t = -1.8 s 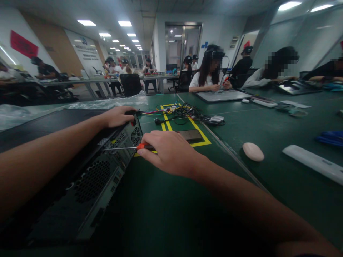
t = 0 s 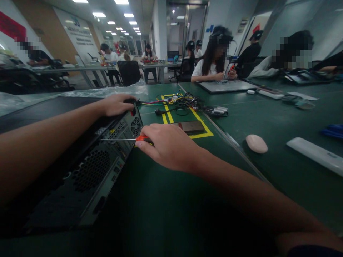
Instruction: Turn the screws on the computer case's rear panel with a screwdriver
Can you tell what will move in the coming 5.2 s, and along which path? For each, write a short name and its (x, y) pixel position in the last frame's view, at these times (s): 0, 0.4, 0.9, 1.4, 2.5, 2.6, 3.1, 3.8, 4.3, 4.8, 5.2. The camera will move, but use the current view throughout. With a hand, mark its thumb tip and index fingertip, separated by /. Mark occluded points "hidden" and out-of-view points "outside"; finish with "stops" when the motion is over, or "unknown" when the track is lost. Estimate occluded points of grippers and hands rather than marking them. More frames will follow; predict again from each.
right hand: (137, 141)/(143, 141) (142, 142)/(140, 137) (143, 143)/(143, 139) (142, 143)/(145, 140) (137, 146)/(146, 149) (137, 146)/(147, 151) (134, 145)/(148, 159) (144, 144)/(146, 142) (139, 141)/(147, 146) (142, 144)/(146, 140) (137, 143)/(144, 140)

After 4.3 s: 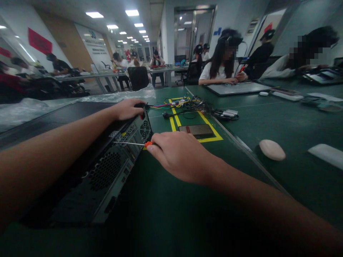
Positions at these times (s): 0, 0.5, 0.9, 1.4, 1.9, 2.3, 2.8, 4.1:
right hand: (148, 146)/(156, 150) (151, 149)/(155, 145) (147, 147)/(153, 145) (152, 147)/(149, 142) (151, 147)/(148, 141) (149, 150)/(148, 143) (146, 152)/(152, 149) (150, 146)/(148, 144)

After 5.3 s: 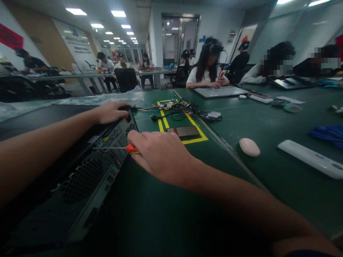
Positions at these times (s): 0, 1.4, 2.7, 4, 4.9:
right hand: (133, 151)/(132, 142) (131, 149)/(140, 149) (129, 155)/(138, 153) (133, 148)/(135, 149) (127, 153)/(136, 146)

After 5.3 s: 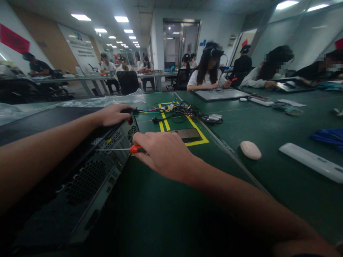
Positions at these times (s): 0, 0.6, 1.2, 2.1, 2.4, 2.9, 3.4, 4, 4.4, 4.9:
orange-handled screwdriver: (131, 149) (131, 149) (131, 148) (131, 149) (131, 149) (131, 152) (130, 152) (137, 144) (133, 147) (132, 149)
right hand: (136, 152)/(139, 145) (135, 152)/(140, 147) (136, 152)/(140, 147) (135, 153)/(140, 147) (134, 152)/(140, 149) (132, 154)/(143, 156) (137, 153)/(143, 154) (147, 147)/(145, 142) (141, 151)/(143, 148) (140, 153)/(144, 151)

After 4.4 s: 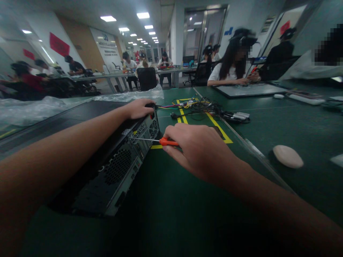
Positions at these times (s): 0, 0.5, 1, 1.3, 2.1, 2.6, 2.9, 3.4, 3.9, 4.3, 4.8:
orange-handled screwdriver: (160, 141) (158, 143) (161, 150) (159, 151) (158, 145) stops
right hand: (167, 145)/(168, 143) (166, 147)/(169, 145) (167, 153)/(169, 152) (167, 154)/(168, 149) (166, 146)/(163, 142) (161, 148)/(167, 146) (161, 152)/(163, 143) (166, 148)/(165, 144) (159, 148)/(165, 146) (166, 148)/(163, 141) (164, 149)/(164, 142)

